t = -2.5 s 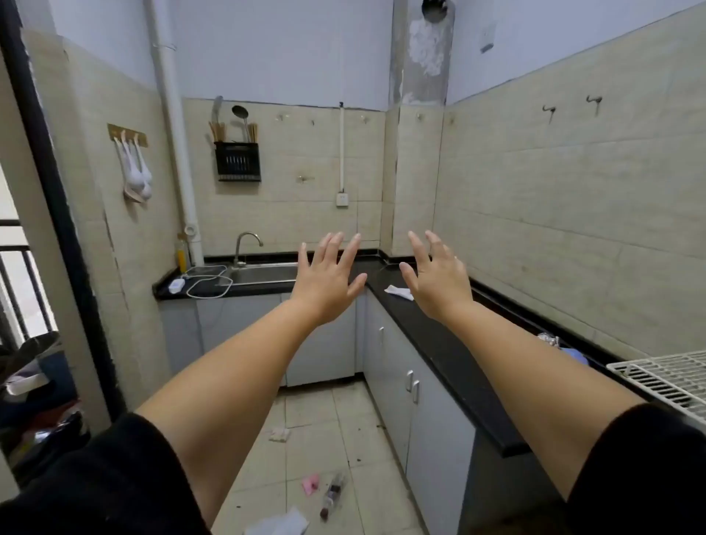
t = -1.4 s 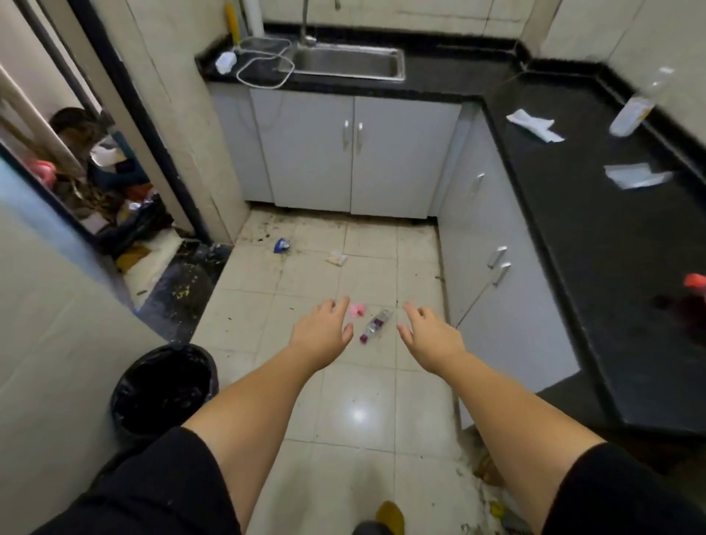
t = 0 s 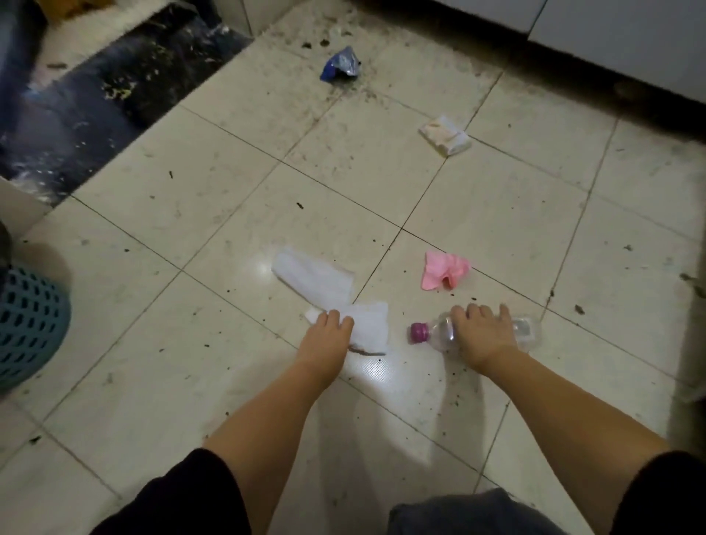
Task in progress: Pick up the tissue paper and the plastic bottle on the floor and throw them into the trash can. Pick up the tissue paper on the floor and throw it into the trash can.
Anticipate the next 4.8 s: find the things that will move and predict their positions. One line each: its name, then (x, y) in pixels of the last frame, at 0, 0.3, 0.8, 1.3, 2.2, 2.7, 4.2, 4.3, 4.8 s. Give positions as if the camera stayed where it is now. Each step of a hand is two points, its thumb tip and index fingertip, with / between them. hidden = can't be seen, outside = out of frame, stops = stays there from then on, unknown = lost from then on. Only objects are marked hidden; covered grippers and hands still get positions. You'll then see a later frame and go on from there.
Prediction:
white tissue: (356, 328) (310, 264) outside outside hidden hidden hidden hidden hidden
long white tissue: (313, 278) (313, 278) (313, 278) (313, 278) hidden hidden (314, 283) (311, 295) (62, 179)
clear bottle with pink cap: (474, 332) (382, 247) outside outside outside outside stops
crumpled pink tissue: (443, 270) hidden hidden hidden hidden hidden (428, 276) (425, 280) (203, 160)
left hand: (331, 340)/(342, 322) (263, 271)/(277, 256) outside outside outside outside (319, 304)/(321, 285) (313, 308)/(317, 297) (61, 179)/(67, 178)
right hand: (464, 341)/(456, 311) (379, 262)/(391, 234) outside/(19, 144) outside outside outside (431, 287)/(431, 295) (434, 288)/(433, 298) (227, 170)/(234, 180)

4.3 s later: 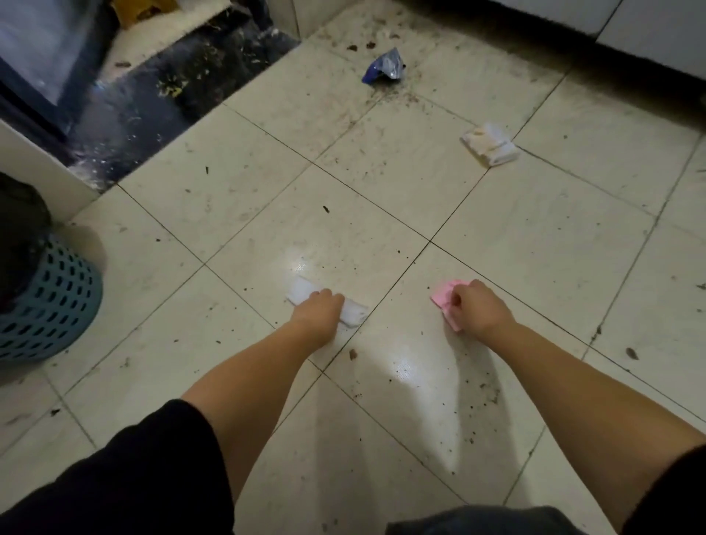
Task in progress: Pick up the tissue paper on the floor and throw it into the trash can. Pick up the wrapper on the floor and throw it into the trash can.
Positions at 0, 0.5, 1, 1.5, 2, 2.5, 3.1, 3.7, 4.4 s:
long white tissue: (327, 302) (111, 167) outside outside outside stops
crumpled pink tissue: (448, 300) (263, 155) outside outside stops
white and beige wrapper: (490, 145) (490, 145) (490, 145) (490, 145) (490, 145) (490, 145) (490, 145) (490, 145) (471, 147)
left hand: (327, 315)/(333, 304) (84, 169)/(90, 168) outside outside outside unknown
right hand: (458, 310)/(456, 320) (239, 169)/(246, 179) outside outside outside unknown

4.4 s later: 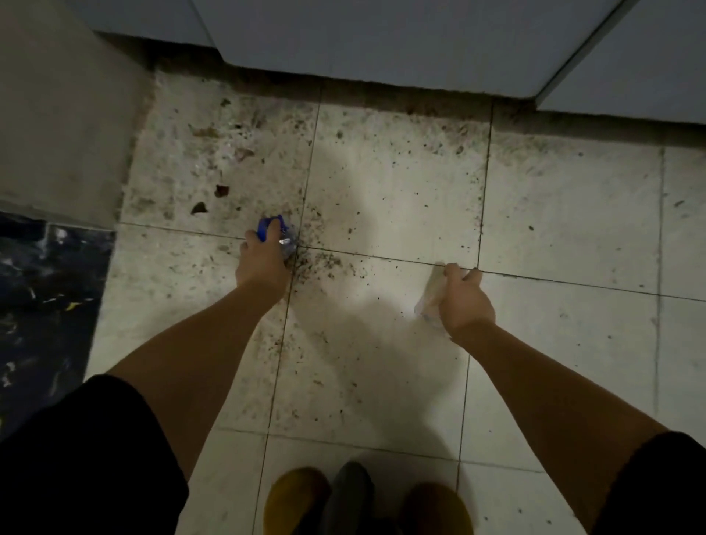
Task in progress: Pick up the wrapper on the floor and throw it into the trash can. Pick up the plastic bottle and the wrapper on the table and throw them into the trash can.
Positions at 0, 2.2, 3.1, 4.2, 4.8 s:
blue foil wrapper: (276, 234) outside outside stops
white and beige wrapper: (437, 298) outside outside stops
left hand: (279, 266)/(274, 223) outside unknown
right hand: (448, 304)/(450, 273) outside unknown

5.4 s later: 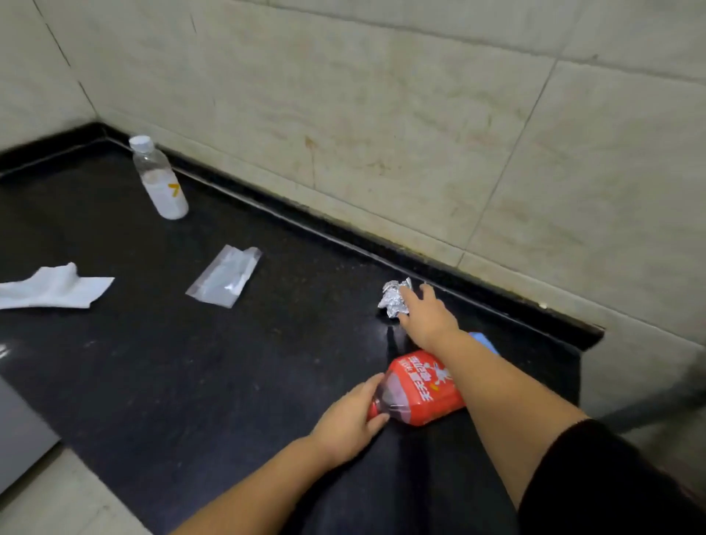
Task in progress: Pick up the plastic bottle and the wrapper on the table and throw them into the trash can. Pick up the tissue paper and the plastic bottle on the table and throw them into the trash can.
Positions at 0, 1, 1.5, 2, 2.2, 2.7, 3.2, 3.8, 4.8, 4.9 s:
large red and blue bottle: (432, 382) (289, 406) hidden hidden hidden hidden hidden hidden hidden hidden
crumpled silver foil wrapper: (396, 298) (385, 332) outside hidden hidden outside outside outside hidden hidden
left hand: (385, 414)/(384, 369) (226, 481)/(210, 472) unknown
right hand: (401, 314)/(400, 289) (391, 342)/(384, 327) outside unknown

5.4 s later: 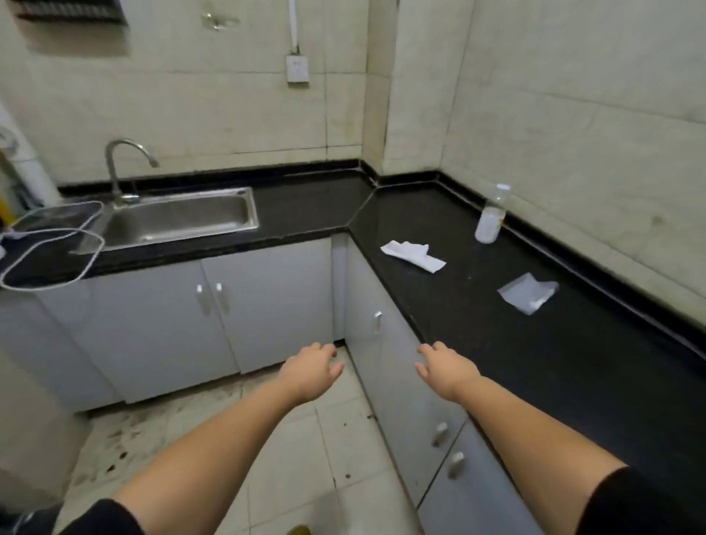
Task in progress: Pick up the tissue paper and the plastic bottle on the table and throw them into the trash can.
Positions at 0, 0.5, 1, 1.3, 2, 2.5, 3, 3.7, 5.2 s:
folded white tissue: (413, 255) (413, 255) (413, 254) (420, 254) (433, 212) (426, 211) (364, 246) outside hidden
clear plastic wrapper: (527, 292) (527, 292) (531, 288) (533, 290) (515, 209) (500, 230) (438, 243) (196, 445) outside
small bottle with white cap: (492, 215) (492, 215) (492, 215) (492, 215) (492, 215) (486, 222) (409, 229) (132, 458) outside
left hand: (342, 359)/(332, 355) (403, 271)/(401, 266) (429, 269)/(427, 252) (429, 258)/(429, 254) (430, 212)/(435, 214) (423, 213)/(427, 211) (362, 247)/(367, 246) outside unknown
right hand: (417, 360)/(422, 352) (480, 305)/(489, 301) (496, 287)/(518, 274) (507, 293)/(515, 286) (497, 182)/(521, 170) (490, 207)/(502, 202) (420, 215)/(432, 214) (129, 440)/(153, 411) outside

